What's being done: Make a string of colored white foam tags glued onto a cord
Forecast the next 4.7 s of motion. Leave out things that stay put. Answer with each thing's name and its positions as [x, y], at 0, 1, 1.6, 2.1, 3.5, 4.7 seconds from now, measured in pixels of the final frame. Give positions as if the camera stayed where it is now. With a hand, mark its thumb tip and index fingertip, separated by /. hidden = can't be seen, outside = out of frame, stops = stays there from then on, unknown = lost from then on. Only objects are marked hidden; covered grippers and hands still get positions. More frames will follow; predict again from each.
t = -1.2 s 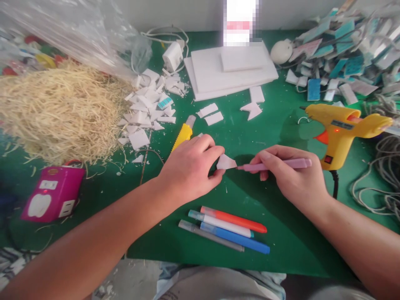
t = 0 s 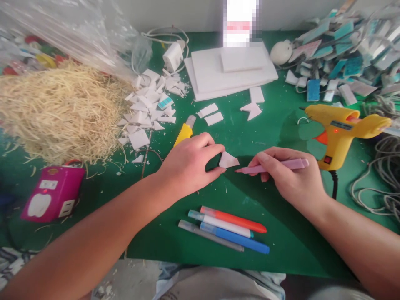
pink marker: [273, 167] [271, 166] [268, 163] [276, 159] [277, 161] [269, 161]
left hand: [219, 163]/[223, 152] [220, 164]/[223, 151] [220, 164]/[222, 152] [232, 172]/[212, 161] [225, 167]/[217, 157] [224, 165]/[220, 159]
right hand: [249, 151]/[249, 166] [246, 151]/[247, 165] [243, 152]/[244, 164] [260, 142]/[254, 157] [257, 145]/[255, 159] [248, 150]/[247, 158]

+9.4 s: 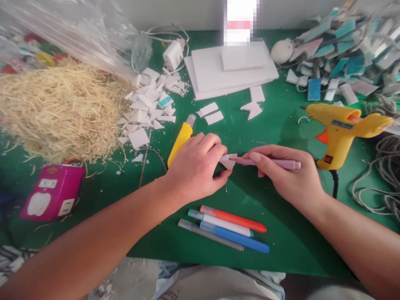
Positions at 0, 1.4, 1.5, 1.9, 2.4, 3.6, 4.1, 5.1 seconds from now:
pink marker: [266, 163] [269, 161] [268, 160] [265, 161] [261, 159] [266, 164] [277, 159] [274, 164]
triangular foam piece: [229, 161] [224, 157] [225, 158] [224, 157] [224, 157] [224, 158] [215, 137] [215, 137]
small white foam strip: hidden hidden hidden hidden hidden hidden [198, 138] [218, 152]
left hand: [226, 163]/[222, 157] [222, 162]/[222, 152] [222, 162]/[222, 152] [222, 161]/[222, 152] [223, 161]/[222, 152] [223, 162]/[221, 152] [193, 142]/[189, 144] [206, 148]/[218, 147]
right hand: [247, 154]/[245, 162] [248, 149]/[247, 158] [246, 151]/[246, 158] [246, 152]/[245, 160] [243, 155]/[241, 160] [244, 154]/[243, 163] [262, 142]/[252, 155] [253, 158]/[248, 159]

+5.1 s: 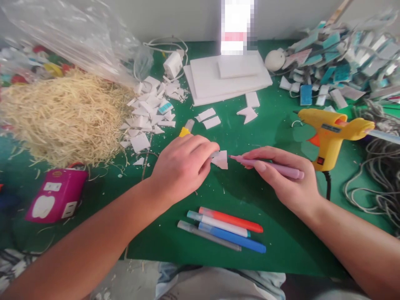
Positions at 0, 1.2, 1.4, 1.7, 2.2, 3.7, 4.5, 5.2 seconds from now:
pink marker: [267, 166] [269, 162] [272, 165] [272, 165] [271, 165] [281, 160] stops
small white foam strip: [215, 155] [214, 169] [214, 169] [214, 169] [214, 169] [238, 173] stops
white foam strip with rough end: [206, 114] [206, 114] [206, 114] [210, 113] [209, 111] [233, 183] stops
left hand: [204, 151]/[215, 151] [202, 139]/[204, 136] [195, 126]/[197, 129] [204, 117]/[204, 115] [200, 113]/[203, 113] [229, 180]/[232, 178] [229, 179]/[232, 170] [230, 178]/[231, 174]
right hand: [247, 161]/[243, 161] [253, 154]/[247, 159] [253, 155]/[249, 160] [254, 156]/[249, 161] [252, 157]/[248, 161] [265, 148]/[259, 155] stops

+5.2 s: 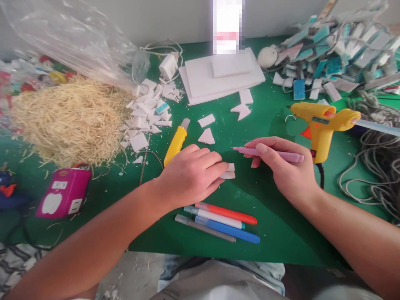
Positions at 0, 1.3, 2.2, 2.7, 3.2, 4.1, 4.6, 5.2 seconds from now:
small white foam strip: [229, 167] [228, 168] [229, 168] [229, 168] [230, 167] [229, 167] [229, 167] [224, 160]
white foam strip with rough end: [227, 175] [224, 185] [227, 177] [225, 175] [225, 174] [226, 175] [226, 174] [222, 166]
left hand: [223, 172]/[225, 169] [220, 190]/[216, 183] [230, 177]/[227, 163] [227, 174]/[227, 162] [225, 172]/[226, 165] [224, 173]/[226, 165] [224, 174]/[226, 164] [220, 164]/[223, 157]

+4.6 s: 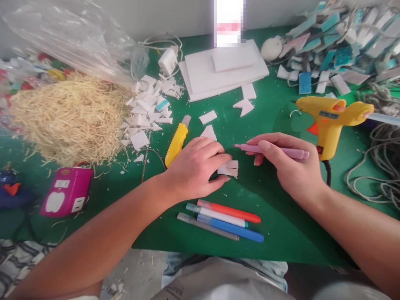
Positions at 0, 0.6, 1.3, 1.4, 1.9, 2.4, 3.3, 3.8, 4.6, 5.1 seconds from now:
pink marker: [271, 151] [275, 154] [268, 157] [268, 157] [267, 160] [269, 161] [266, 155] [264, 156] stops
small white foam strip: [231, 164] [226, 158] stops
white foam strip with rough end: [228, 172] [224, 164] stops
left hand: [227, 171]/[228, 162] [222, 161]/[225, 154] [223, 160]/[221, 157] stops
right hand: [252, 140]/[250, 147] [251, 142]/[252, 150] [248, 150]/[247, 157] [248, 149]/[247, 158] [247, 150]/[246, 162] [247, 150]/[246, 162] [248, 147]/[245, 158] [245, 147]/[244, 159] stops

